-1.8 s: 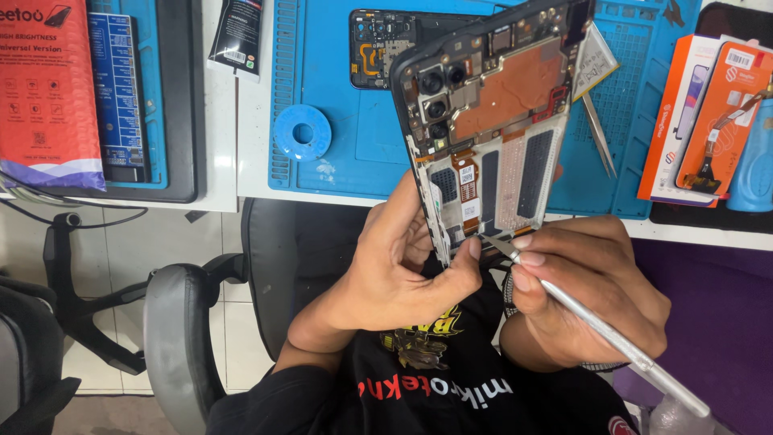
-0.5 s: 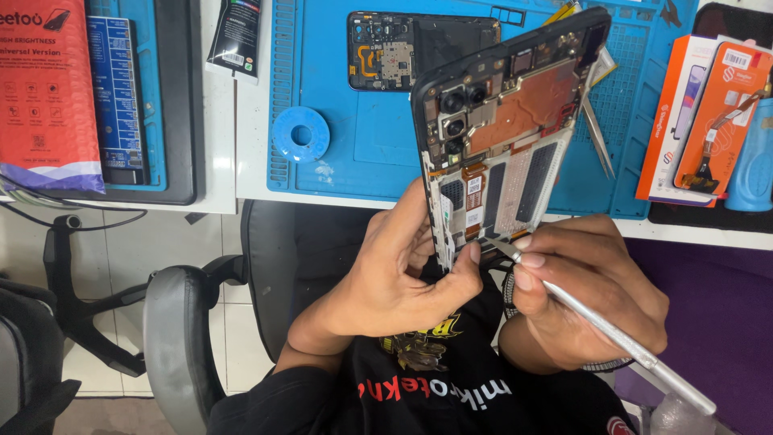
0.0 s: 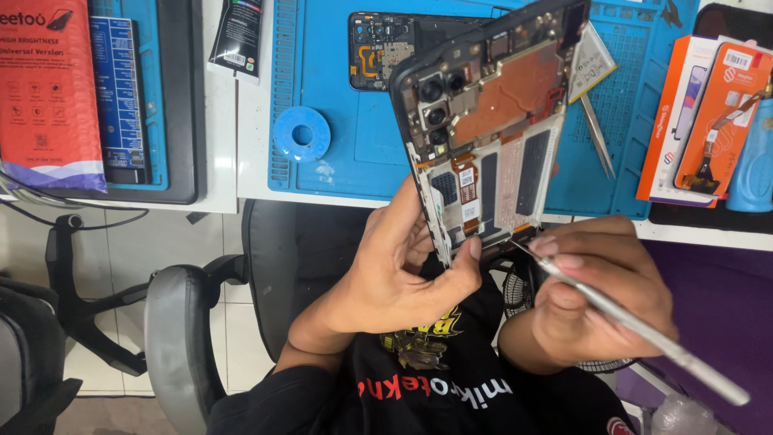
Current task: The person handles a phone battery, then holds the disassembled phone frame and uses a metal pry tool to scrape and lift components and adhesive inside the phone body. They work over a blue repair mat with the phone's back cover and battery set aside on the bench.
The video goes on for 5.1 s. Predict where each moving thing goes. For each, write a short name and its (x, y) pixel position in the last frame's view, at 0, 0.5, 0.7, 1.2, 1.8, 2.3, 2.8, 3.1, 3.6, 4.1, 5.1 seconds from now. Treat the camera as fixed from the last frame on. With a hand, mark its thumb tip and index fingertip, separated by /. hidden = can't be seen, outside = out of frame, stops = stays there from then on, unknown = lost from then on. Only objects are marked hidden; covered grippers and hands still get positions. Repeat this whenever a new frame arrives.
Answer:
disassembled phone frame: (488, 140) (494, 145) (494, 145) (492, 144) (488, 146) (480, 148) (476, 151) (480, 153) (484, 154) (488, 158) (467, 147)
silver metal pry knife: (630, 321) (599, 324) (600, 321) (600, 318) (605, 314) (592, 331) (580, 333) (577, 335) (573, 334) (563, 333) (537, 316)
right hand: (550, 291)/(572, 257) (522, 270)/(544, 252) (524, 268)/(545, 250) (522, 268)/(544, 252) (523, 265)/(544, 247) (523, 270)/(541, 258) (509, 271)/(532, 255) (505, 269)/(531, 256) (504, 271)/(529, 257) (502, 272)/(523, 256) (499, 260)/(513, 254)

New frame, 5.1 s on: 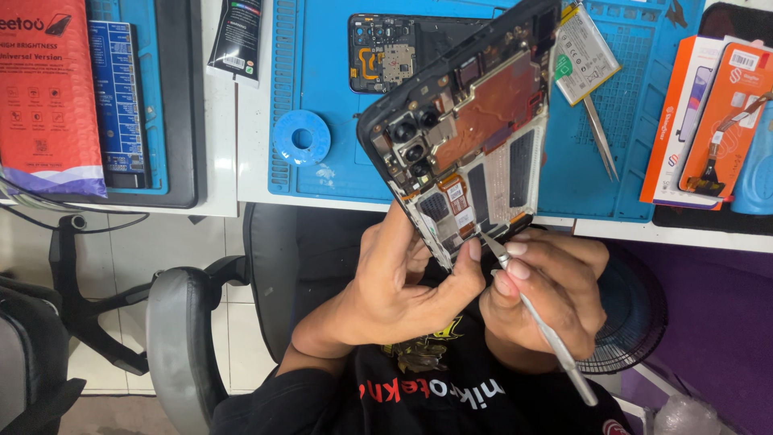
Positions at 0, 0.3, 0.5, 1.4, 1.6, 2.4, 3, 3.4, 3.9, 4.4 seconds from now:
disassembled phone frame: (469, 150) (468, 150) (471, 148) (467, 150) (468, 148) (497, 155) (494, 146) (480, 134) (476, 114) (478, 103)
silver metal pry knife: (539, 320) (530, 314) (540, 320) (542, 320) (550, 323) (550, 283) (524, 272) (508, 266) (494, 219) (546, 242)
left hand: (478, 252)/(456, 181) (478, 253)/(455, 176) (479, 256)/(457, 176) (479, 255)/(457, 181) (482, 253)/(456, 174) (476, 260)/(468, 180) (473, 254)/(460, 175) (464, 247)/(444, 154) (448, 238)/(450, 124) (450, 234)/(452, 132)
right hand: (501, 264)/(515, 258) (501, 267)/(513, 260) (509, 277)/(526, 268) (504, 266)/(521, 260) (527, 278)/(544, 270) (482, 224)/(526, 224) (476, 214)/(497, 229) (476, 213)/(487, 232) (477, 228)/(493, 228) (502, 217)/(511, 214)

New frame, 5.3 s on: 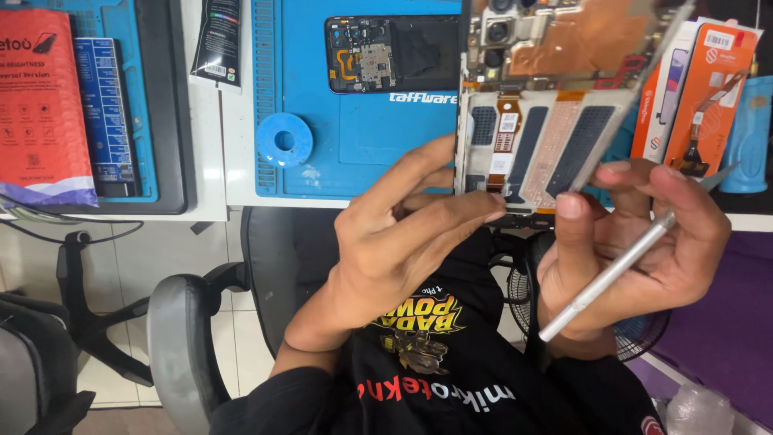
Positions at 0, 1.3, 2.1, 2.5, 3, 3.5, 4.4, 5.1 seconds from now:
disassembled phone frame: (550, 92) (564, 120) (562, 104) (551, 107) (543, 119) (540, 109) (537, 115) (524, 151)
silver metal pry knife: (633, 254) (592, 348) (582, 334) (579, 332) (570, 336) (570, 335) (549, 327) (536, 343)
left hand: (493, 216)/(492, 195) (502, 239)/(499, 209) (498, 238)/(490, 211) (496, 237)/(488, 212) (500, 244)/(485, 216) (490, 236)/(472, 215) (488, 236)/(471, 217) (483, 258)/(460, 218)
right hand: (574, 203)/(655, 186) (537, 274)/(578, 277) (521, 262)/(552, 260) (522, 261)/(551, 261) (521, 269)/(552, 273) (513, 265)/(544, 267) (501, 268)/(521, 269) (499, 280)/(518, 296)

